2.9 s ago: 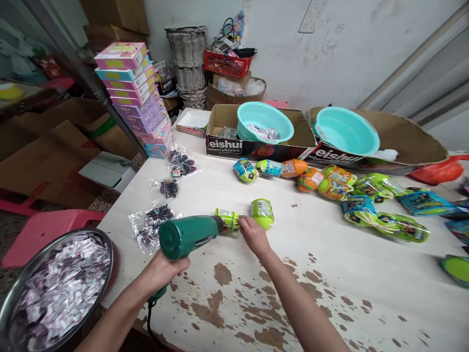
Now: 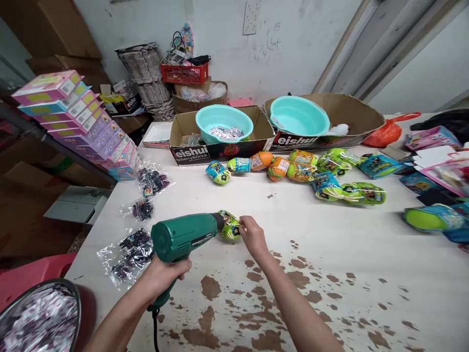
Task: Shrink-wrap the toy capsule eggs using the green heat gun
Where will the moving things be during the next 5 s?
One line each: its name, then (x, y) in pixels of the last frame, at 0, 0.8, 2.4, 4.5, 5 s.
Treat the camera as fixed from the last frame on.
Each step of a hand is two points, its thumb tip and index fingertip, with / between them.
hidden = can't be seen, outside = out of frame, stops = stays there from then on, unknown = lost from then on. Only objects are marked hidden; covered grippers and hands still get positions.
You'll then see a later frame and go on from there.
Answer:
green heat gun: (182, 238) outside (188, 170) outside (235, 191)
green-sleeved capsule egg: (229, 227) (345, 333) hidden hidden hidden
blue-sleeved capsule egg: (218, 173) (218, 173) (218, 173) outside hidden
left hand: (190, 262)/(187, 266) outside (199, 188)/(196, 185) outside (251, 219)/(244, 214)
right hand: (244, 226)/(238, 225) (349, 343)/(343, 330) unknown

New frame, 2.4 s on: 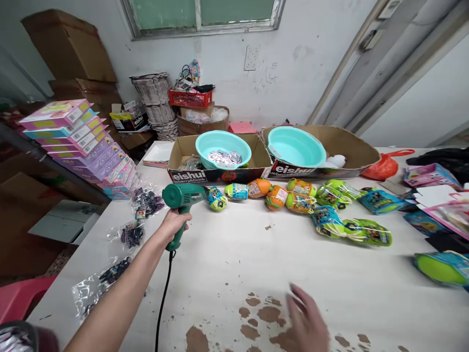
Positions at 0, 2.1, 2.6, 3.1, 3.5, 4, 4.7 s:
green heat gun: (181, 198) outside (227, 232) (218, 202) (205, 210) (211, 226) (192, 206)
blue-sleeved capsule egg: (216, 199) outside hidden hidden hidden hidden hidden
blue-sleeved capsule egg: (237, 192) (237, 192) (237, 192) (237, 192) (233, 191) (236, 203) (234, 204)

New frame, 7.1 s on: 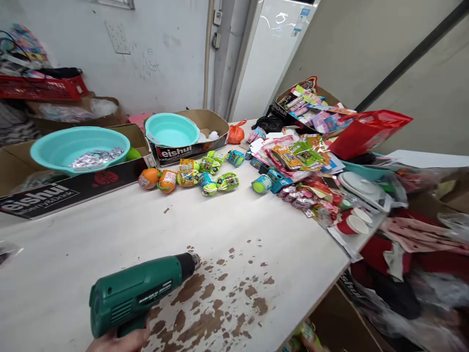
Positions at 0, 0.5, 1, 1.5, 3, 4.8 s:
blue-sleeved capsule egg: (207, 184) (208, 181) (202, 249) (232, 320) outside hidden

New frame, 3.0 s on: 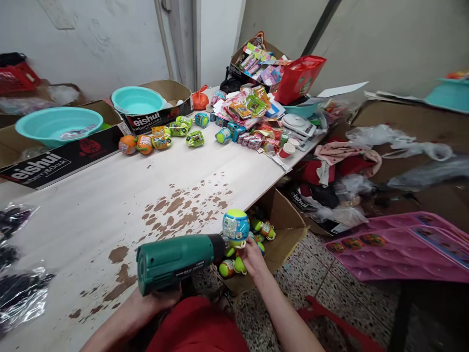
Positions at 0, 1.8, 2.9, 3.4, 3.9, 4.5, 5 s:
green heat gun: (176, 262) (235, 248) (167, 173) (176, 166) (187, 170) (174, 176) (161, 176)
blue-sleeved capsule egg: (224, 136) (224, 136) (224, 136) (218, 145) (209, 169) (199, 172) (202, 177)
open brown cardboard box: (264, 240) hidden hidden hidden (279, 206) stops
left hand: (181, 292)/(177, 295) (255, 268)/(246, 265) (182, 184)/(183, 186) (187, 172)/(188, 173) (194, 179)/(192, 179) (182, 187)/(180, 187) (172, 186)/(170, 190)

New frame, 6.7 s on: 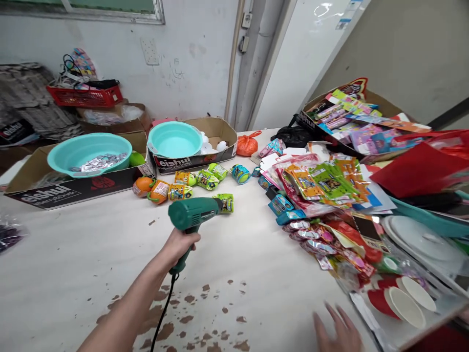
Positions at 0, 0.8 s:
green heat gun: (191, 215) (178, 244)
green-sleeved capsule egg: (224, 203) (216, 218)
left hand: (198, 238)/(197, 235) (186, 258)/(182, 263)
right hand: (311, 307)/(317, 293) (223, 211)/(217, 209)

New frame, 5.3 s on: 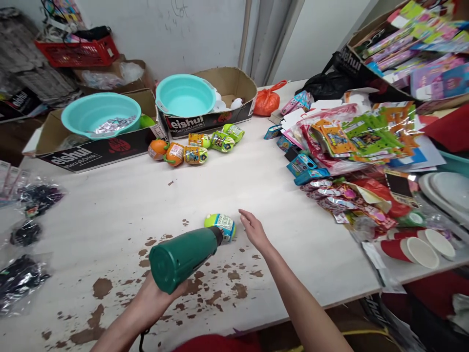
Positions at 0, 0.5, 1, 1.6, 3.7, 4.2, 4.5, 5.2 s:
green heat gun: (182, 259) hidden hidden outside (147, 183) (161, 163) (159, 185) (143, 232)
blue-sleeved capsule egg: (221, 227) (203, 249) (155, 276) (125, 275) hidden hidden hidden hidden
orange-sleeved green capsule egg: (196, 155) (196, 155) (196, 155) (196, 155) (196, 155) (195, 155) (210, 169) (233, 219)
right hand: (241, 215)/(238, 209) (211, 263)/(209, 244) (204, 278)/(204, 255) (142, 274)/(125, 260) unknown

